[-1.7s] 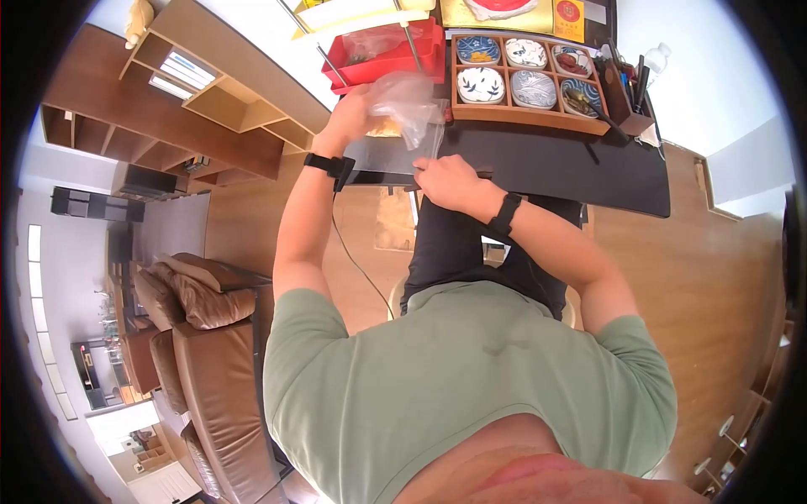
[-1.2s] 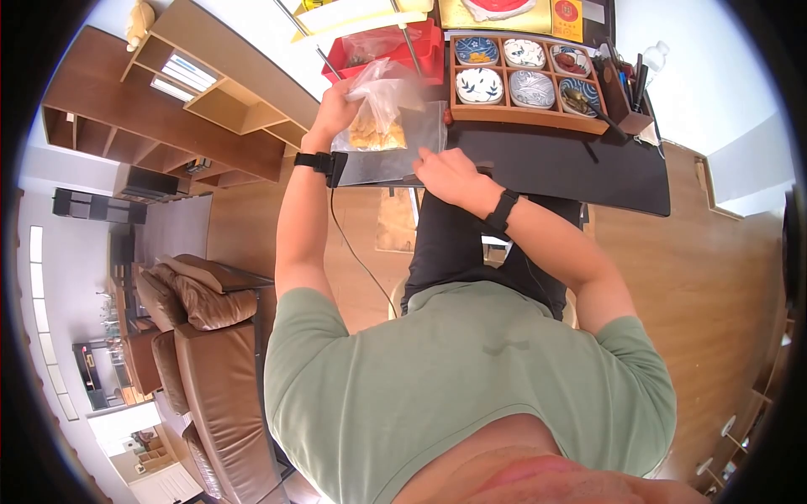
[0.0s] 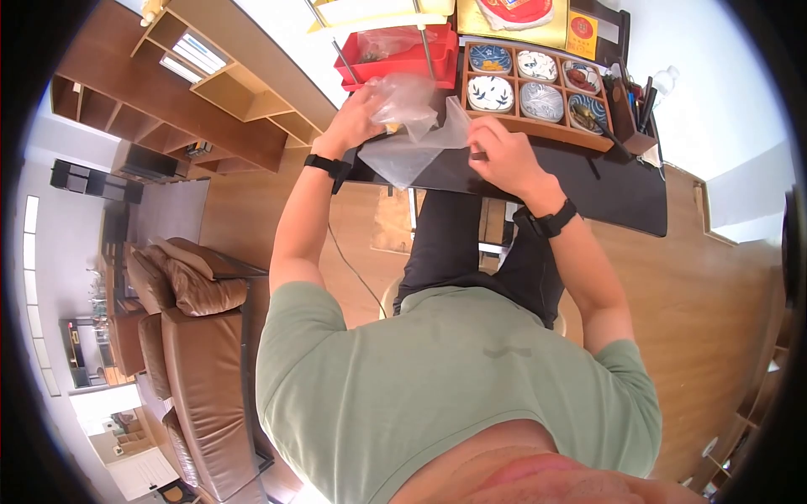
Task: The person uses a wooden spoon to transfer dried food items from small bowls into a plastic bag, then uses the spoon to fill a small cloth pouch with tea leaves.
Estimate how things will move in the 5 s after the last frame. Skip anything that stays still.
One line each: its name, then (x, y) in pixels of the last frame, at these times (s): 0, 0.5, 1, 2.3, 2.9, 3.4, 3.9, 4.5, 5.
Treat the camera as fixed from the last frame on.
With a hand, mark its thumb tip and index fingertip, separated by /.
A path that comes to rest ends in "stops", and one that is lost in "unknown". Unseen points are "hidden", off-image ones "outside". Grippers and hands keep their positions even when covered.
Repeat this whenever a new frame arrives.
clear zip bag: (416, 149) (541, 181) (532, 176) (543, 154) (560, 180) (534, 179) (555, 166) (556, 160) (540, 171)
dark wooden tongs: (478, 152) (600, 128) (567, 99) (588, 135) (562, 108) (570, 111) (573, 104) (599, 116) (573, 139)
left hand: (383, 127)/(394, 90) (383, 127)/(367, 77) (520, 172)/(509, 121) (532, 140)/(523, 130) (532, 183)/(557, 173) (518, 131)/(526, 129) (534, 157)/(534, 146) (533, 118)/(533, 115) (533, 94)/(527, 100)
right hand: (477, 154)/(476, 142) (581, 117)/(575, 117) (565, 104)/(574, 101) (554, 131)/(579, 143) (555, 140)/(561, 136) (557, 142)/(566, 128) (569, 115)/(571, 111) (573, 123)/(580, 121) (557, 147)/(564, 148)

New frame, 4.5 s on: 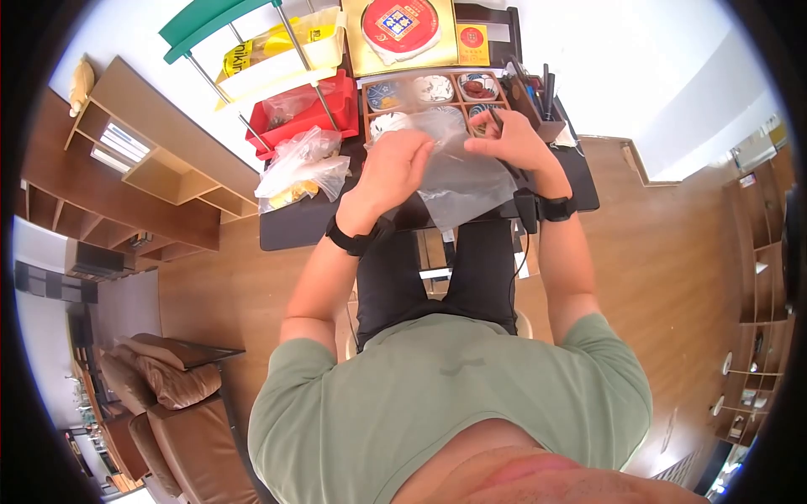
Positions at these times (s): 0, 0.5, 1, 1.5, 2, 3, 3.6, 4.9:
clear zip bag: (460, 179) (450, 193) (457, 189) (462, 175) (477, 155) (446, 173) (452, 159) (453, 157)
dark wooden tongs: (497, 121) (476, 151) (474, 146) hidden hidden hidden hidden (500, 74)
left hand: (429, 147)/(428, 143) (426, 123)/(422, 129) (458, 163)/(468, 154) (429, 154)/(429, 150) (451, 163)/(453, 158) (477, 149)/(468, 144) (449, 158)/(456, 135) (411, 147)/(417, 141)
right hand: (470, 138)/(478, 133) (461, 165)/(469, 164) (461, 161)/(470, 157) (477, 150)/(491, 147) (451, 200)/(454, 178) (447, 196)/(446, 179) (445, 192)/(440, 181) (495, 71)/(497, 73)

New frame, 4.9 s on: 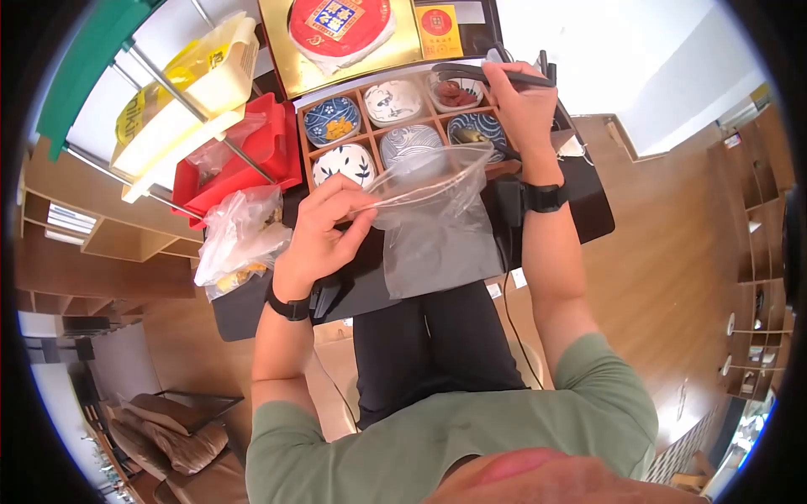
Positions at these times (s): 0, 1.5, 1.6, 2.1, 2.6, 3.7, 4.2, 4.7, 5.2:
clear zip bag: (436, 220) (427, 221) (430, 219) (424, 221) stops
dark wooden tongs: (492, 74) (472, 85) (478, 83) (478, 83) (472, 77) (478, 68) (469, 77) (471, 62) (464, 68)
right hand: (485, 71)/(487, 73) (456, 83)/(465, 80) (460, 80)/(468, 77) (464, 76)/(473, 76) (454, 72)/(468, 75) (463, 55)/(489, 70) (453, 74)/(470, 73) (459, 58)/(471, 63) (453, 70)/(453, 66)

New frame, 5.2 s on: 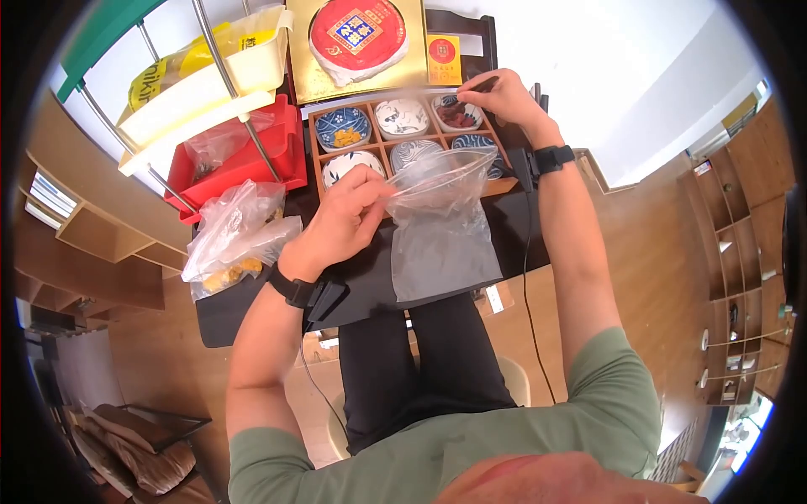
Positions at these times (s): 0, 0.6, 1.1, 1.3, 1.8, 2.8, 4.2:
dark wooden tongs: (473, 92) (463, 88) (470, 87) (478, 84) (473, 92) (521, 140) (477, 90)
dried red date: hidden hidden hidden hidden hidden (444, 151) (432, 229)
right hand: (464, 93)/(463, 90) (451, 98)/(455, 95) (459, 84)/(467, 88) (468, 78)/(476, 85) (460, 91)/(472, 98) (524, 140)/(517, 135) (467, 80)/(476, 86)

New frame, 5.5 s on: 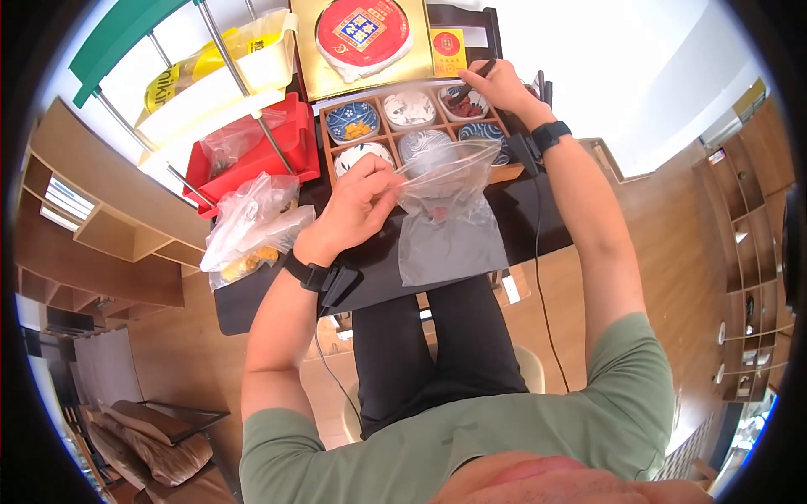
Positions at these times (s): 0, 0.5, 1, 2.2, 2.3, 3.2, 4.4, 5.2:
dark wooden tongs: (473, 81) (508, 64) (507, 140) (475, 81) (474, 82) (499, 139) (473, 85) (516, 112)
dried red date: (454, 101) (458, 74) hidden hidden hidden hidden hidden hidden
right hand: (463, 75)/(470, 78) (508, 52)/(502, 60) (500, 137)/(495, 140) (463, 67)/(480, 80) (462, 70)/(476, 80) (495, 123)/(494, 134) (461, 69)/(475, 76) (504, 101)/(504, 112)

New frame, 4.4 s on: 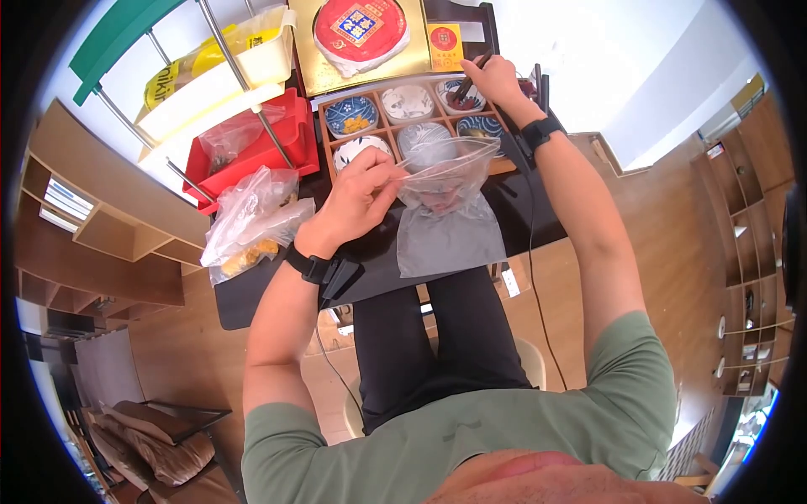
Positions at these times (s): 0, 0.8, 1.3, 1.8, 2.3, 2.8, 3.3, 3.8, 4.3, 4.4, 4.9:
dark wooden tongs: (470, 78) (513, 103) (478, 73) (487, 70) (505, 131) (490, 145) (465, 154) (476, 80) (478, 81) (485, 77) (496, 147)
dried red date: hidden hidden (462, 103) (463, 87) (456, 162) hidden hidden hidden hidden hidden hidden
right hand: (459, 62)/(473, 70) (501, 92)/(501, 103) (459, 61)/(488, 75) (474, 59)/(488, 69) (495, 124)/(497, 131) (478, 155)/(474, 150) (466, 159)/(462, 151) (465, 76)/(473, 76) (467, 75)/(473, 77) (478, 71)/(482, 75) (493, 145)/(488, 142)

